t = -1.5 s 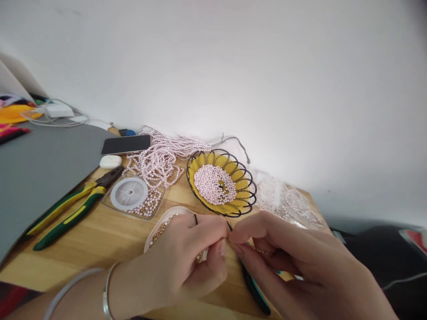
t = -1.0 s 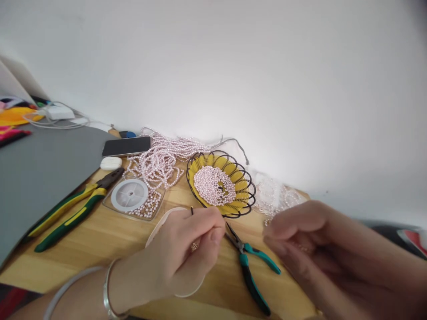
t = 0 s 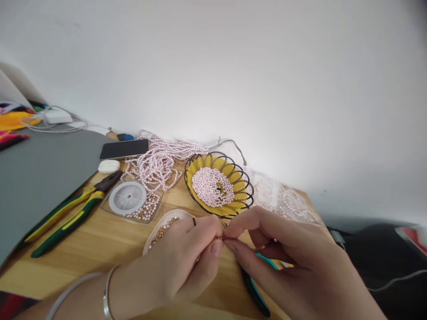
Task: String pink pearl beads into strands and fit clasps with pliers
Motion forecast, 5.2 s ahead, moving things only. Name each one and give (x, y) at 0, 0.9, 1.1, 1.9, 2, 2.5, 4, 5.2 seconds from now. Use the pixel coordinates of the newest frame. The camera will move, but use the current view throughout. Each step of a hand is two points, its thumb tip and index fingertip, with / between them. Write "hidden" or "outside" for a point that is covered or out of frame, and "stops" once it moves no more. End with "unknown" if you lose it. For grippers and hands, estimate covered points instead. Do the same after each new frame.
pink pearl and gold bead strand: (220, 238) (223, 238) (220, 238) (214, 232) (211, 232) (217, 235) (227, 244) (229, 243)
left hand: (215, 239)/(219, 256) (225, 243)/(220, 259) (224, 244)/(222, 259) (216, 236)/(210, 256) (215, 234)/(205, 257) (221, 234)/(208, 261) (229, 241)/(212, 272) (230, 240)/(209, 275)
right hand: (230, 233)/(225, 245) (239, 238)/(235, 259) (239, 239)/(238, 261) (227, 233)/(221, 239) (230, 235)/(224, 236) (251, 226)/(242, 231) stops

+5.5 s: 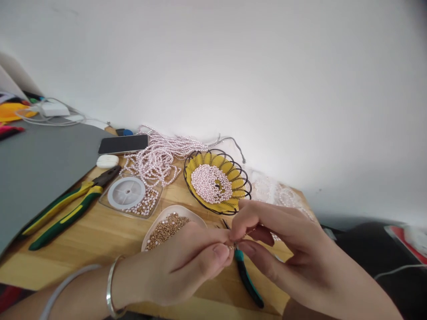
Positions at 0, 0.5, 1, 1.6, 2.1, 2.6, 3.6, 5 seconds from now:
pink pearl and gold bead strand: (231, 245) (233, 257) (233, 263) (233, 248) (234, 247) (233, 249) (235, 255) (240, 272)
left hand: (232, 244)/(208, 272) (235, 258)/(212, 278) (238, 265)/(210, 281) (237, 244)/(211, 271) (236, 243)/(215, 271) (235, 244)/(213, 273) (239, 253)/(213, 280) (242, 275)/(213, 293)
right hand: (241, 235)/(236, 243) (245, 251)/(238, 257) (246, 261)/(240, 269) (260, 246)/(246, 257) (256, 249)/(241, 254) (249, 243)/(235, 247) (253, 244)/(239, 251) (250, 262)/(244, 273)

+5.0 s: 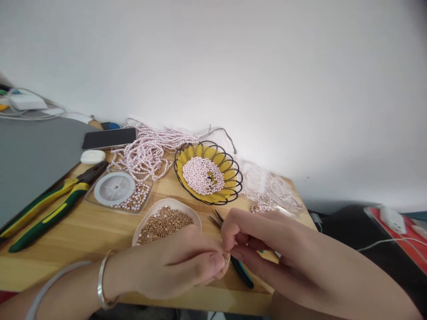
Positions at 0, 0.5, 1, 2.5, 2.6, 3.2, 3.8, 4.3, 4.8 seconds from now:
pink pearl and gold bead strand: (225, 257) (227, 263) (227, 266) (220, 253) (218, 253) (218, 252) (218, 252) (222, 253) (223, 258)
left hand: (227, 259)/(199, 279) (223, 266)/(199, 283) (224, 272)/(201, 282) (230, 257)/(222, 272) (231, 256)/(217, 274) (231, 259)/(213, 274) (234, 261)/(220, 272) (229, 260)/(213, 274) (232, 266)/(215, 278)
right hand: (236, 247)/(230, 257) (227, 255)/(233, 269) (229, 251)/(229, 266) (229, 239)/(226, 259) (229, 239)/(226, 255) (229, 238)/(226, 252) (231, 239)/(228, 254) (232, 239)/(229, 251) (232, 244)/(233, 258)

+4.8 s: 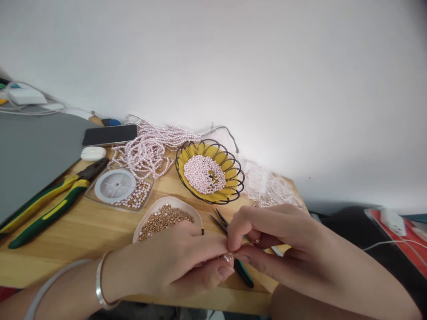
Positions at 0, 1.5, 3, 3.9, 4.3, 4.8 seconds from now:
pink pearl and gold bead strand: (227, 258) (228, 264) (228, 269) (226, 263) stops
left hand: (237, 267)/(218, 278) (237, 272)/(222, 279) (233, 277)/(226, 274) (228, 268)/(230, 263) stops
right hand: (236, 244)/(238, 259) (233, 254)/(240, 270) (242, 255)/(243, 274) (232, 255)/(238, 269) (233, 253)/(237, 267) (233, 249)/(237, 265)

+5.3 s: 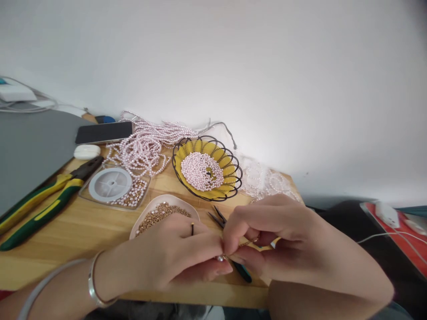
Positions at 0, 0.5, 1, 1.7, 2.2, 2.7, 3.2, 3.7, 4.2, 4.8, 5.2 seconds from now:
pink pearl and gold bead strand: (221, 258) (219, 249) (218, 243) (220, 250) (218, 247) (221, 249) (218, 245) (217, 243) (219, 244) (215, 241) (212, 243)
left hand: (225, 261)/(225, 258) (221, 250)/(219, 253) (219, 245)/(213, 249) (223, 248)/(214, 254) (222, 251)/(216, 255) (223, 251)/(217, 254) (222, 249)/(214, 252) (223, 249)/(220, 246) (224, 247)/(221, 249) (216, 239)/(217, 248) (209, 240)/(212, 249)
right hand: (230, 244)/(233, 260) (231, 238)/(234, 258) (226, 232)/(230, 247) (229, 236)/(232, 253) (229, 235)/(231, 248) (232, 235)/(233, 254) (232, 233)/(230, 248) (232, 232)/(240, 260) (238, 239)/(259, 272) (237, 232)/(235, 260) (234, 233)/(224, 257)

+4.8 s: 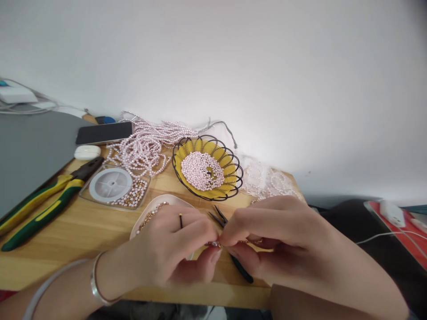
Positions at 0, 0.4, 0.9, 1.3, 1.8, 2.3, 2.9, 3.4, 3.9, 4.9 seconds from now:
pink pearl and gold bead strand: (215, 244) (211, 245) (208, 242) (207, 242) (205, 242) (208, 244) (210, 235) (214, 242) (213, 239) (211, 236)
left hand: (216, 241)/(217, 250) (209, 241)/(212, 251) (210, 237)/(209, 247) (204, 239)/(208, 251) (207, 239)/(207, 253) (208, 239)/(211, 251) (203, 230)/(210, 243) (203, 237)/(210, 255) (205, 235)/(211, 253) (213, 236)/(211, 244)
right hand: (237, 234)/(235, 263) (234, 235)/(224, 260) (226, 234)/(220, 257) (227, 237)/(222, 262) (220, 233)/(220, 246) (223, 232)/(223, 251) (222, 224)/(223, 240) (224, 229)/(225, 247) (222, 226)/(222, 242) (225, 228)/(226, 246)

